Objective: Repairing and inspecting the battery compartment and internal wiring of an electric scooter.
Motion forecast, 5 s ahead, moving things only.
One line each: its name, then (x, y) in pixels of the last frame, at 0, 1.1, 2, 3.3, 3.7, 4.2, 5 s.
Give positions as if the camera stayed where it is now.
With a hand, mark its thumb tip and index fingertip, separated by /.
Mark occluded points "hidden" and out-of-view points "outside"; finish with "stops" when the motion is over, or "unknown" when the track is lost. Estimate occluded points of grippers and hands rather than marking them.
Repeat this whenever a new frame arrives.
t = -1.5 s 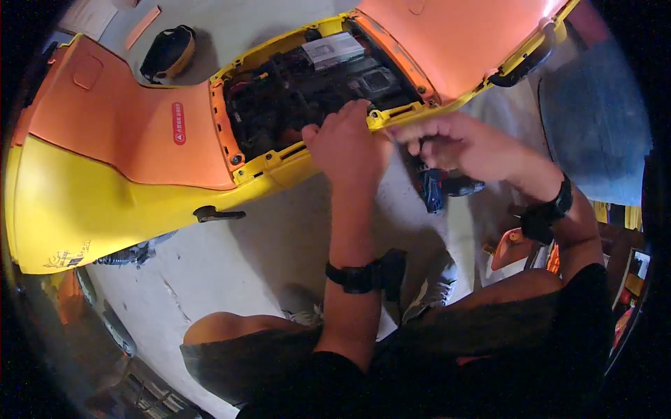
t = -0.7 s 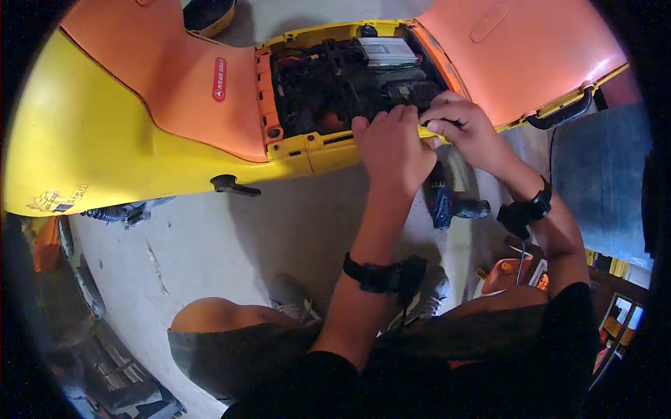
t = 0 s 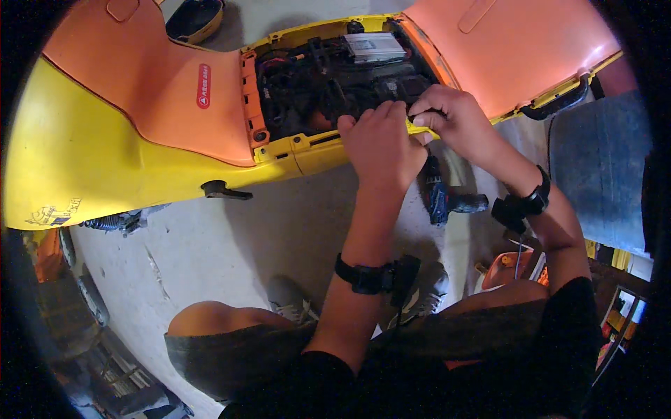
left hand: (423, 135)/(401, 109) (409, 133)/(398, 109) (410, 135)/(406, 108) (412, 133)/(399, 108) (406, 128)/(396, 107) (414, 133)/(403, 107) (414, 140)/(405, 113)
right hand: (420, 119)/(417, 113) (427, 131)/(414, 110) (428, 134)/(414, 112) (419, 128)/(411, 112) (412, 130)/(407, 115) (419, 126)/(414, 110) (424, 123)/(418, 109)

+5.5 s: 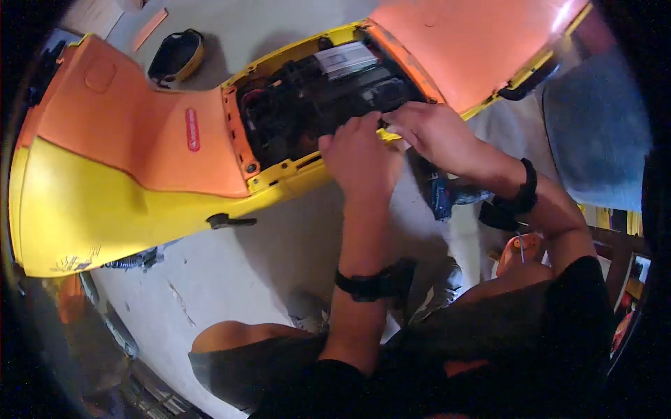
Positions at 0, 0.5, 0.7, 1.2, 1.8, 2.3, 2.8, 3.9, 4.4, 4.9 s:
blue and black cordless drill: (441, 194) (441, 194) (441, 194) (441, 194) (441, 194) (441, 194) (441, 194) (441, 194) (435, 192) (487, 183)
left hand: (394, 141)/(375, 116) (406, 142)/(379, 118) (399, 142)/(379, 117) (388, 140)/(379, 115) (394, 136)/(381, 119) (383, 136)/(374, 111) (385, 137)/(379, 109) (385, 129)/(375, 119) (391, 130)/(384, 118) (399, 129)/(391, 119)
right hand: (407, 132)/(390, 115) (404, 129)/(394, 118) (399, 128)/(392, 118) (397, 134)/(398, 126) (401, 131)/(404, 126) (400, 133)/(402, 127) (386, 126)/(398, 123) (428, 171)/(434, 164) (449, 204)/(442, 170) (502, 208)/(487, 192)

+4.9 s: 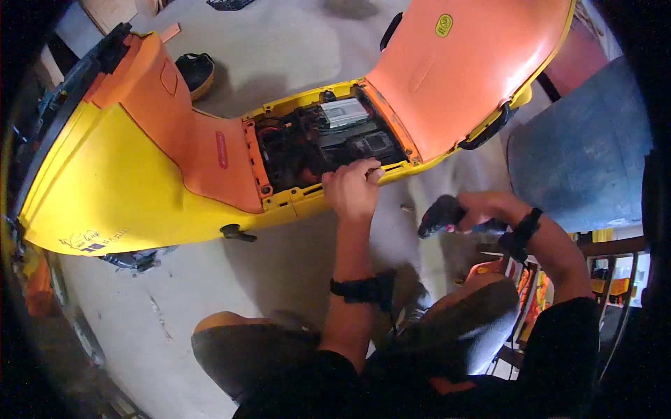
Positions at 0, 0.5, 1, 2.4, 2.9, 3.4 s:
blue and black cordless drill: (449, 214) (485, 112) (450, 159) (438, 159) (443, 161) (437, 163)
left hand: (380, 171)/(374, 163) (382, 172)/(376, 166) (379, 173)/(372, 164) (368, 170)/(371, 163) (372, 169)/(374, 164) (365, 172)/(373, 164)
right hand: (461, 233)/(449, 221) (491, 170)/(476, 140) (458, 191)/(443, 172) (443, 186)/(432, 181) (445, 186)/(435, 182) (437, 194)/(428, 186)

